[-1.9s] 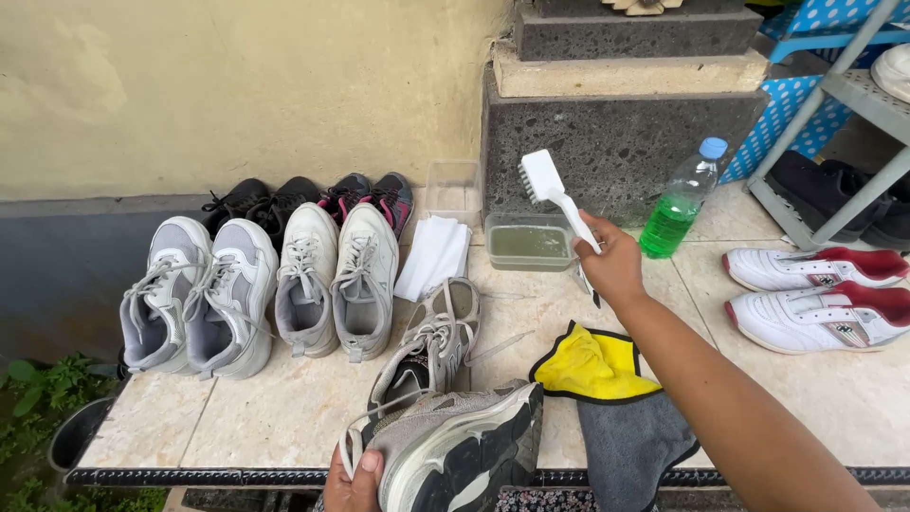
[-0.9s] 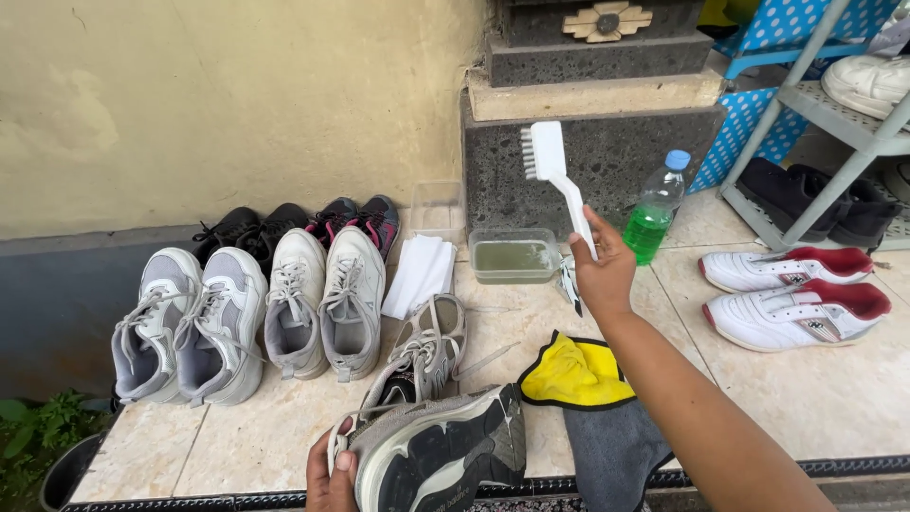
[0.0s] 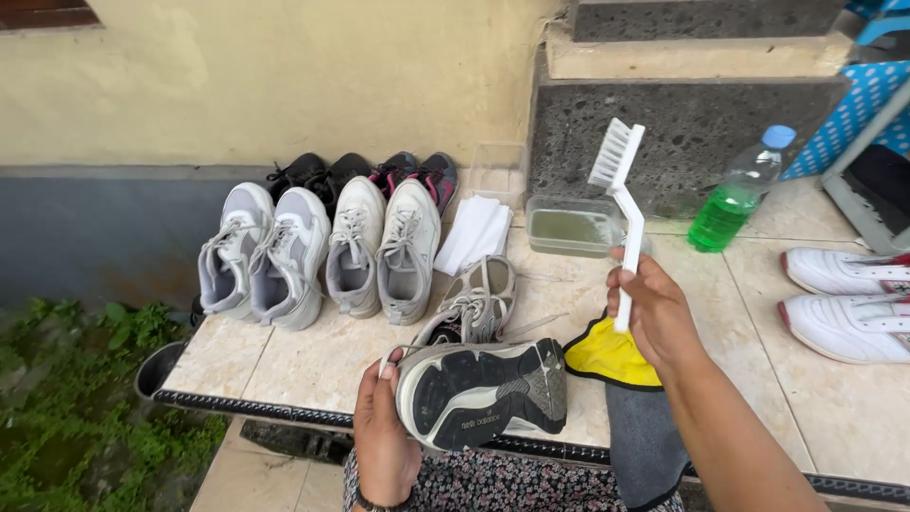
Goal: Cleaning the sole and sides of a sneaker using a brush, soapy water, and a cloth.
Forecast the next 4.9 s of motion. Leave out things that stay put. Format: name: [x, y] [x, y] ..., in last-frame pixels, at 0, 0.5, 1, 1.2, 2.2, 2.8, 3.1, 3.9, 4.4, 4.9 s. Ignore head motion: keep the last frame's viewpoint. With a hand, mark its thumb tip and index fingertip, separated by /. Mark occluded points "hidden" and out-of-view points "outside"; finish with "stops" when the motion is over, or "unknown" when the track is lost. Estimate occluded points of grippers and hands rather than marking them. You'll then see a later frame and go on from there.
white scrub brush: [628, 210] [522, 426] [538, 436] [603, 402] [581, 403] [569, 393] [561, 415] [541, 434] [537, 440] [522, 428]
gray New Balance sneaker: [476, 391] [475, 397] [482, 405] [485, 408] [478, 408] [480, 394] [488, 387] [491, 383] [493, 386] [493, 379]
left hand: [385, 371]/[393, 355] [389, 374]/[392, 371] [402, 391]/[401, 388] [403, 392]/[400, 386] [396, 385]/[390, 383] [409, 357]/[404, 359] [410, 351]/[405, 355] [413, 356]/[413, 355] [416, 364]/[414, 365] [420, 368]/[414, 365]
right hand: [623, 272]/[612, 254] [583, 476]/[571, 427] [597, 491]/[588, 443] [648, 457]/[642, 423] [632, 439]/[624, 417] [626, 425]/[607, 413] [607, 429]/[594, 423] [597, 443]/[586, 434] [601, 438]/[593, 426] [582, 434]/[577, 423]

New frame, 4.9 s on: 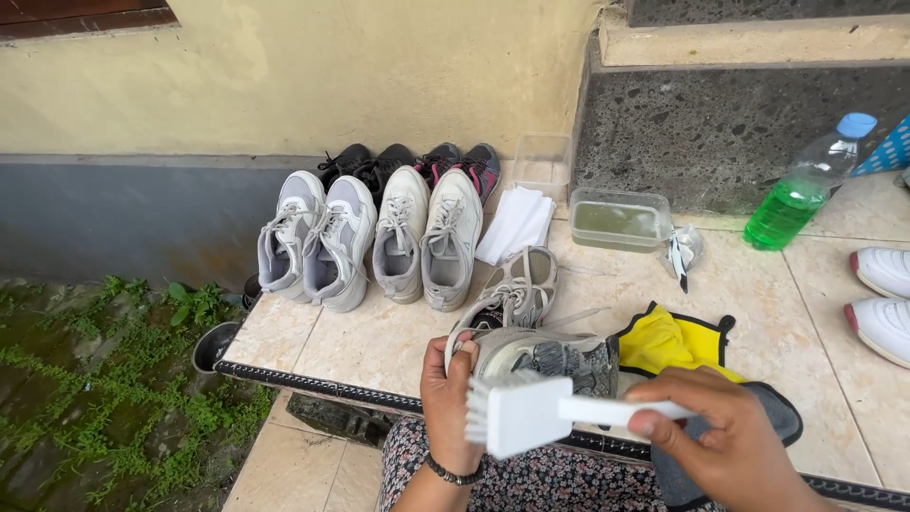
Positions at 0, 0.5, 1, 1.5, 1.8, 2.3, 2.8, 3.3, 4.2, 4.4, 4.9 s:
white scrub brush: [569, 410] [578, 397] [581, 392] [575, 432] [623, 412] [618, 415] [591, 454] [593, 418] [585, 426] [617, 408] [589, 411]
gray New Balance sneaker: [537, 363] [536, 371] [525, 389] [523, 382] [511, 387] [514, 394] [518, 399] [502, 412] [474, 388] [470, 404] [461, 422]
left hand: [466, 349]/[460, 345] [455, 356]/[449, 357] [442, 361]/[439, 361] [433, 356]/[434, 353] [422, 363]/[417, 368] [427, 374]/[428, 372] [428, 382]/[430, 377] [417, 394]/[421, 382] [374, 376]/[385, 374] [371, 390]/[386, 379] [370, 402]/[369, 419]
right hand: [632, 418]/[626, 408] [638, 409]/[625, 404] [631, 405]/[620, 398] [625, 445]/[611, 436] [669, 439]/[658, 437] [662, 449]/[646, 451] [638, 478]/[624, 477] [636, 445]/[624, 437] [626, 448]/[616, 452] [655, 437]/[648, 461] [627, 434]/[615, 444]

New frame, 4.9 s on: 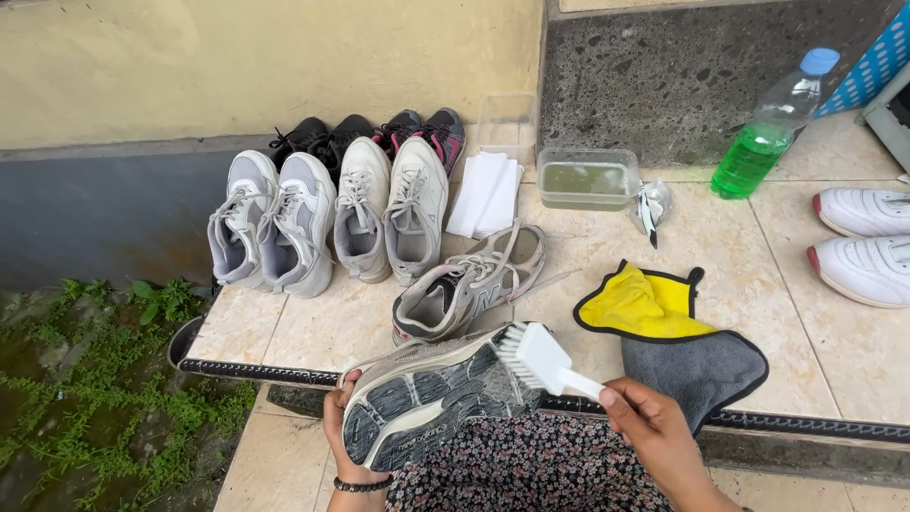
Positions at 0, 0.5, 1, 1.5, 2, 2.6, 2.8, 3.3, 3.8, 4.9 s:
white scrub brush: [566, 375] [578, 361] [561, 377] [569, 364] [580, 367] [525, 428] [563, 386] [575, 400] [595, 390] [596, 381]
gray New Balance sneaker: [441, 397] [443, 398] [449, 389] [456, 388] [459, 380] [480, 362] [470, 368] [462, 373] [457, 371] [482, 341]
left hand: [346, 386]/[346, 403] [347, 382]/[346, 402] [356, 375]/[362, 371] [370, 374]/[358, 356] [372, 362]/[369, 356] [385, 349]/[382, 351] [376, 353]/[374, 352] [361, 364]/[367, 357] [355, 360]/[365, 356] [506, 386]/[472, 337]
right hand: [604, 395]/[593, 405] [601, 378]/[598, 392] [586, 398]/[581, 409] [595, 387]/[591, 394] [605, 387]/[602, 401] [554, 443]/[559, 452] [587, 400]/[587, 414] [598, 412]/[597, 429] [617, 404]/[622, 425] [617, 388]/[598, 409]

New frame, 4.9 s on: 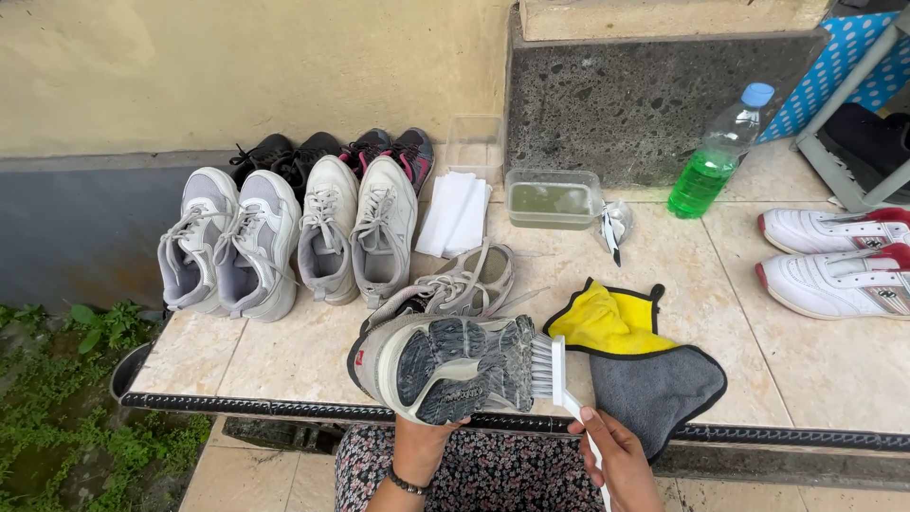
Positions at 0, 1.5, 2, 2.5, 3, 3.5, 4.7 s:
white scrub brush: [564, 401] [562, 390] [555, 398] [559, 419] [588, 394] [575, 441] [579, 383]
gray New Balance sneaker: [449, 366] [362, 307] [371, 322] [386, 340] [387, 350] [393, 357] [402, 359]
left hand: [474, 412]/[440, 361] [339, 349]/[333, 336] [335, 358]/[340, 326] [316, 351]/[367, 313] [312, 360]/[363, 324] [312, 362]/[364, 331] [390, 403]/[421, 380]
right hand: [585, 408]/[567, 430] [575, 404]/[570, 409] [570, 413]/[563, 416] [570, 434]/[565, 435] [602, 409]/[593, 407] [588, 452]/[584, 448] [606, 411]/[596, 378]

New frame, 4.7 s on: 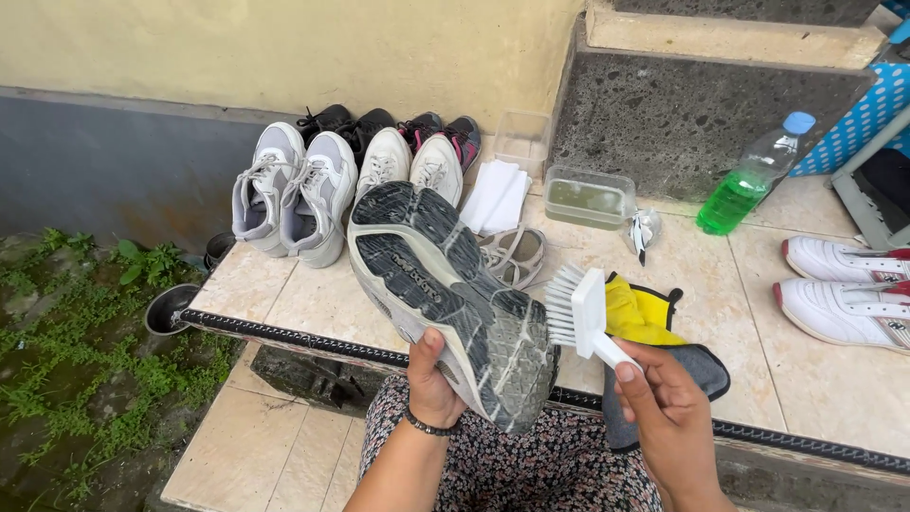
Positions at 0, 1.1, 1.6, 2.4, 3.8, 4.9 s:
white scrub brush: [601, 343] [608, 369] [618, 355] [581, 421] [621, 368] [583, 418]
gray New Balance sneaker: [448, 302] [499, 323] [517, 324] [483, 294] [551, 334] [521, 306]
left hand: [435, 334]/[460, 323] [490, 325]/[473, 289] [494, 293]/[489, 273] [449, 263]/[463, 257] [543, 300]/[503, 279] [499, 278]/[481, 266]
right hand: [623, 367]/[616, 342] [635, 391]/[621, 364] [644, 383]/[635, 352] [603, 443]/[588, 417] [637, 386]/[633, 357] [599, 438]/[592, 408]

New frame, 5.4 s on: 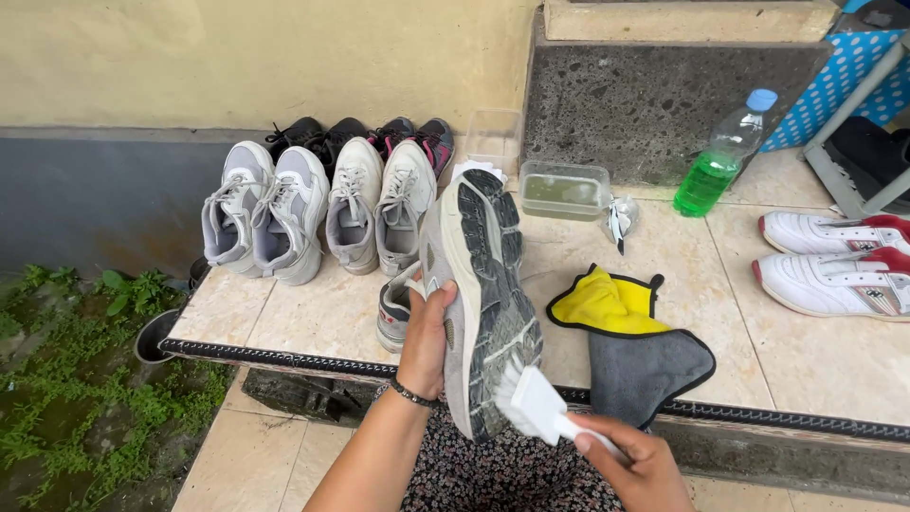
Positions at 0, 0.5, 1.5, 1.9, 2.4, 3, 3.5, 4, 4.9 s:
white scrub brush: [563, 424] [576, 433] [570, 330] [591, 334] [656, 318] [603, 317] [618, 279] [613, 303] [572, 365]
gray New Balance sneaker: [479, 299] [508, 390] [537, 414] [538, 408] [515, 377] [523, 326] [536, 339] [524, 335] [480, 306]
left hand: [448, 284]/[434, 273] [499, 346]/[465, 327] [545, 433]/[526, 361] [530, 439]/[550, 342] [456, 337]/[469, 301] [459, 368]/[490, 316] [518, 359]/[496, 319] [511, 353]/[490, 319] [463, 316]/[456, 295]
right hand: [580, 444]/[568, 414] [589, 446]/[606, 436] [576, 380]/[590, 349] [579, 395]/[589, 370] [628, 380]/[659, 360] [572, 363]/[594, 364] [642, 306]/[624, 264] [637, 328]/[620, 288] [601, 397]/[580, 361]

